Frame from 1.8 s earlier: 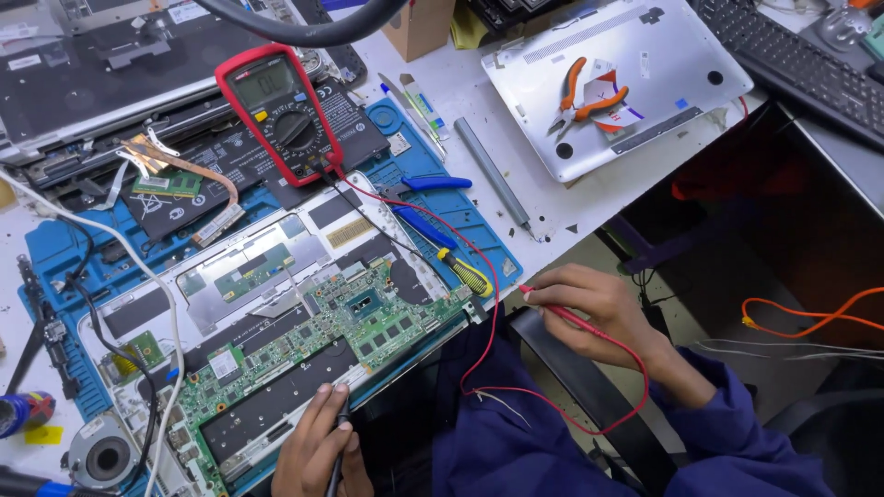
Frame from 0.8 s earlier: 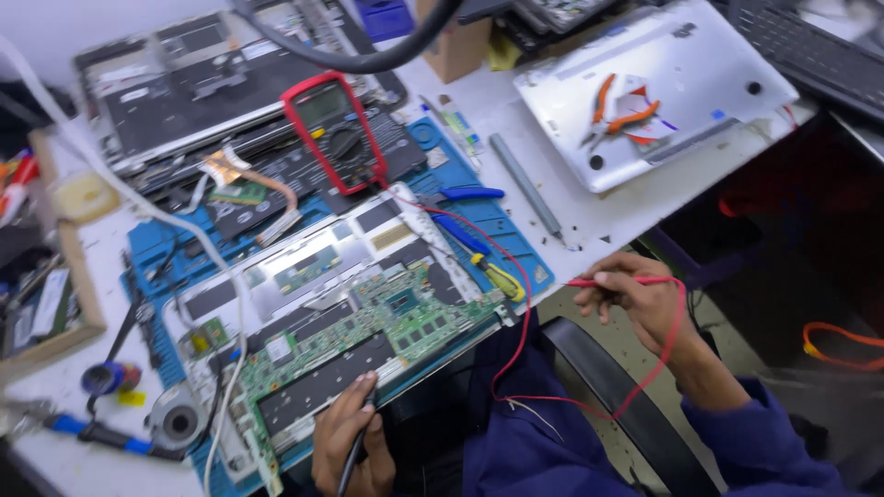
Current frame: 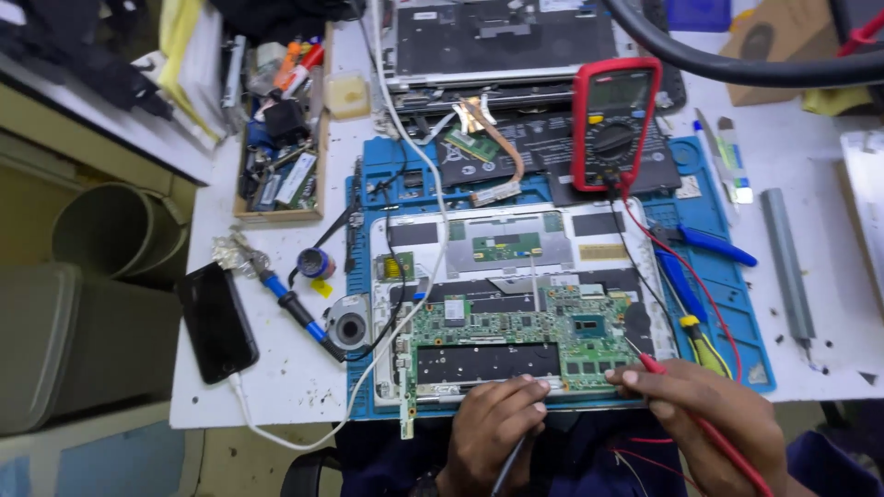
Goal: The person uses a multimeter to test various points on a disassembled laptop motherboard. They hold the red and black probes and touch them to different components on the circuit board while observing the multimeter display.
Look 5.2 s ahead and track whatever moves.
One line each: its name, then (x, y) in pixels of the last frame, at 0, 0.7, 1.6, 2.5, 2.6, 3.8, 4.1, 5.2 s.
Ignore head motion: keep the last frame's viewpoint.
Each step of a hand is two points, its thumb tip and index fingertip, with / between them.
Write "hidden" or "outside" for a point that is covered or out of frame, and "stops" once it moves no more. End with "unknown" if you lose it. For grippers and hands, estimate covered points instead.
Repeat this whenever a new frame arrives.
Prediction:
red multimeter probe: (698, 418) (648, 472) (655, 443) hidden hidden (653, 372) (627, 331) (744, 437)
black multimeter probe: (511, 458) (522, 492) (471, 470) hidden hidden hidden hidden hidden
left hand: (537, 424)/(540, 412) (546, 455)/(549, 445) (497, 431)/(497, 420) (536, 442)/(521, 413) (528, 448)/(517, 417) (524, 427)/(526, 406) (528, 392)/(527, 382) (504, 437)/(518, 391)
right hand: (660, 403)/(631, 379) (602, 462)/(585, 448) (610, 417)/(596, 402) unknown

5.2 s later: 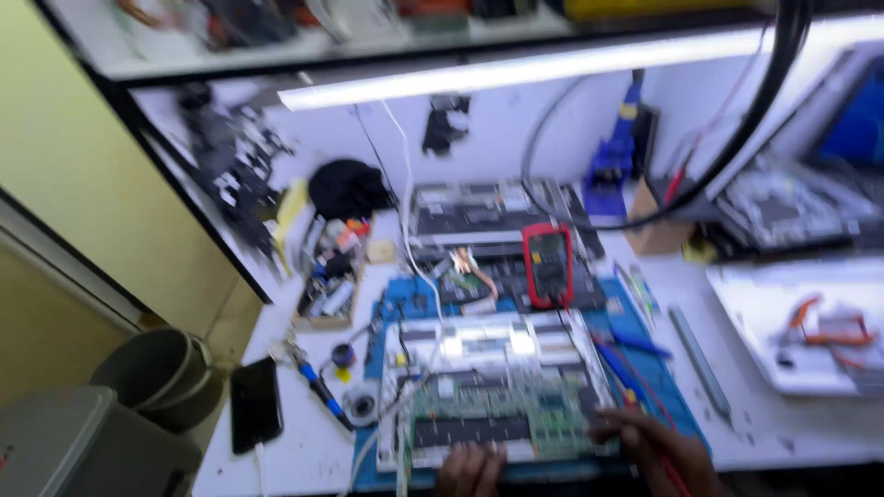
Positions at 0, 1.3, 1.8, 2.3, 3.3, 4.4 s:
red multimeter probe: (663, 463) (641, 479) (634, 483) (638, 468) (621, 454) (659, 428)
left hand: (488, 481)/(500, 449) (494, 479)/(509, 460) (494, 493)/(505, 461) (491, 486)/(505, 459) (418, 469)/(420, 461) (398, 475)/(394, 467)
right hand: (618, 421)/(598, 411) (591, 472)/(586, 481) (591, 485)/(584, 491) (601, 477)/(589, 478) (588, 476)/(569, 434) (614, 425)/(611, 409)

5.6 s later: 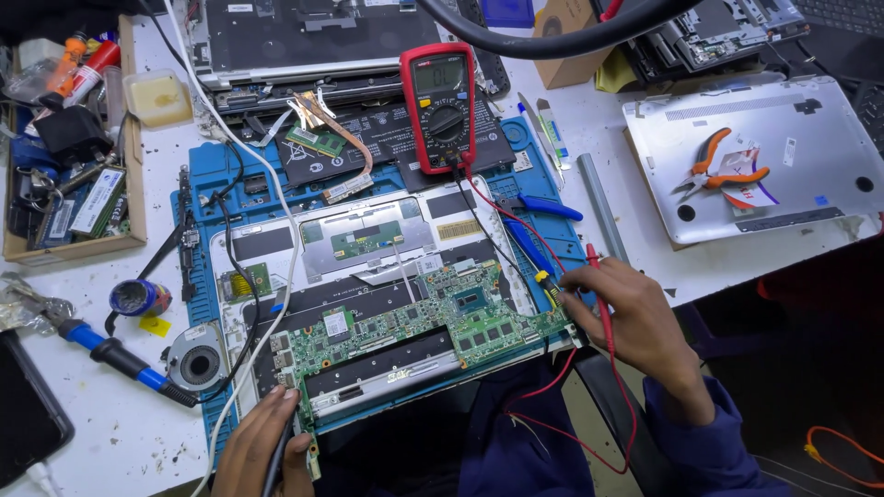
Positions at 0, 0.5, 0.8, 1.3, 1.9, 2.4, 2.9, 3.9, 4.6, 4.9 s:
red multimeter probe: (602, 301) (568, 284) (591, 292) (618, 300) (583, 286) (630, 241) (617, 249) (593, 342) (534, 357) (523, 361)
black multimeter probe: (280, 449) (281, 443) (283, 440) (278, 442) (286, 446) (283, 442) (271, 444) (215, 475) outside outside
green laptop motherboard: (401, 322) (400, 323) (405, 328) (401, 333) (395, 317) (395, 315) (394, 316) (348, 334) (356, 337) (360, 344)
yellow-handled screwdriver: (550, 287) (548, 284) (562, 296) (569, 308) (553, 267) (620, 240) (615, 249) (606, 266) stops
left hand: (308, 433)/(295, 389) (307, 429)/(293, 391) (307, 427)/(293, 390) (301, 427)/(290, 392) (310, 422)/(295, 390) (304, 428)/(292, 392) (291, 435)/(283, 398) (245, 441)/(257, 414) (228, 494)/(248, 470) (248, 481)/(269, 461)
right hand: (563, 299)/(563, 290) (543, 295)/(542, 272) (560, 305)/(548, 287) (569, 319)/(566, 309) (548, 271)/(558, 260) (610, 238)/(614, 229) (600, 242)/(608, 232) (564, 332)/(537, 315) (500, 366)/(482, 335) (489, 376)/(473, 343)

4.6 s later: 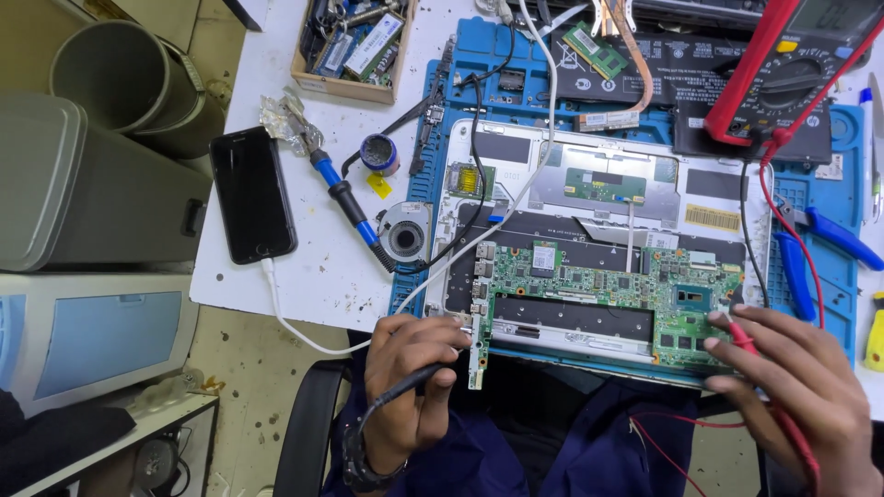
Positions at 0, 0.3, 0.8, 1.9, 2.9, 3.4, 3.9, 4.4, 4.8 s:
red multimeter probe: (773, 398) (753, 394) (749, 393) (848, 420) (855, 414) (850, 406) (880, 424) outside outside
black multimeter probe: (418, 377) (446, 382) (428, 376) (442, 371) (450, 364) (449, 364) (453, 366) (428, 354) (440, 368)
green laptop motherboard: (601, 284) (600, 292) (612, 294) (639, 276) (640, 281) (637, 277) (650, 276) (628, 277) (645, 272)
left hand: (450, 373)/(455, 357) (470, 371)/(477, 359) (457, 378)/(473, 359) (486, 362)/(494, 352) (489, 363)/(496, 351) (490, 358)/(495, 349) (485, 351)/(488, 347) (455, 342)/(458, 344) (484, 349)/(492, 336)
right hand: (713, 383)/(709, 342) (688, 385)/(693, 345) (689, 379)/(697, 344) (806, 385)/(763, 344) (811, 383)/(771, 351) (807, 379)/(766, 344) (847, 389)/(797, 347) outside (844, 367)/(878, 356)

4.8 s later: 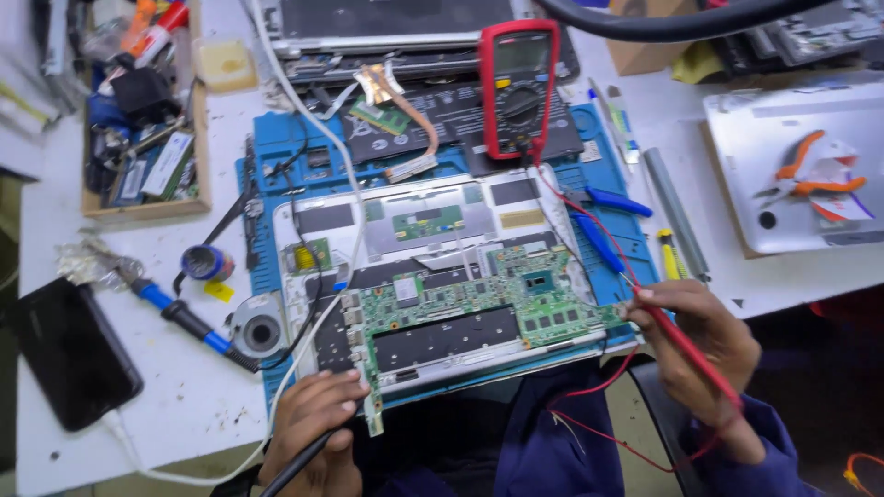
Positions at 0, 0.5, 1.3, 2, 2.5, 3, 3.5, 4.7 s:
red multimeter probe: (684, 348) (614, 288) (600, 296) (610, 289) (552, 284) stops
black multimeter probe: (301, 460) (325, 387) (358, 357) (369, 372) (385, 373) hidden hidden hidden
green laptop motherboard: (463, 294) (449, 285) (442, 269) (450, 280) (452, 282) (458, 290) (457, 291) (459, 298)
left hand: (337, 423)/(352, 403) (363, 351)/(370, 339) (384, 321)/(389, 324) (399, 339)/(397, 329) (408, 349)/(399, 331) (404, 353)/(403, 346) (403, 352)/(402, 349) (406, 363)/(403, 356)
right hand: (633, 312)/(645, 296) (573, 297)/(568, 285) (570, 304)/(565, 292) (565, 296)/(574, 279) (510, 293)/(513, 283) (506, 297)/(510, 291) (505, 294)/(507, 288) (502, 293)/(502, 287)

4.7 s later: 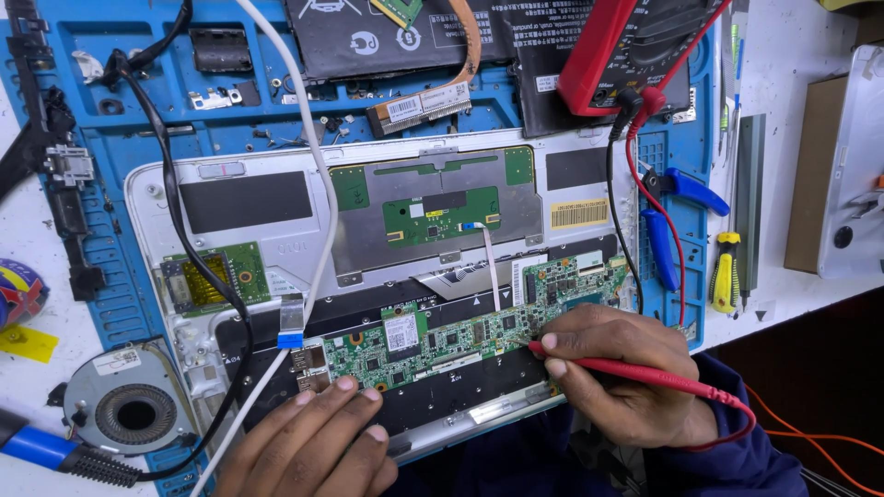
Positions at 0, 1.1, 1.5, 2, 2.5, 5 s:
red multimeter probe: (628, 370) (628, 373) (626, 373) (627, 375) (789, 453) (653, 351)
left hand: (392, 447)/(386, 435) (390, 452)/(383, 438) (391, 452)/(384, 437) (388, 448)/(384, 437) (391, 469)/(390, 438) unknown
right hand: (549, 357)/(550, 347) (551, 359)/(551, 350) (550, 361)/(548, 349) (550, 360)/(550, 351) (697, 408)/(663, 364) (600, 344)/(596, 320)

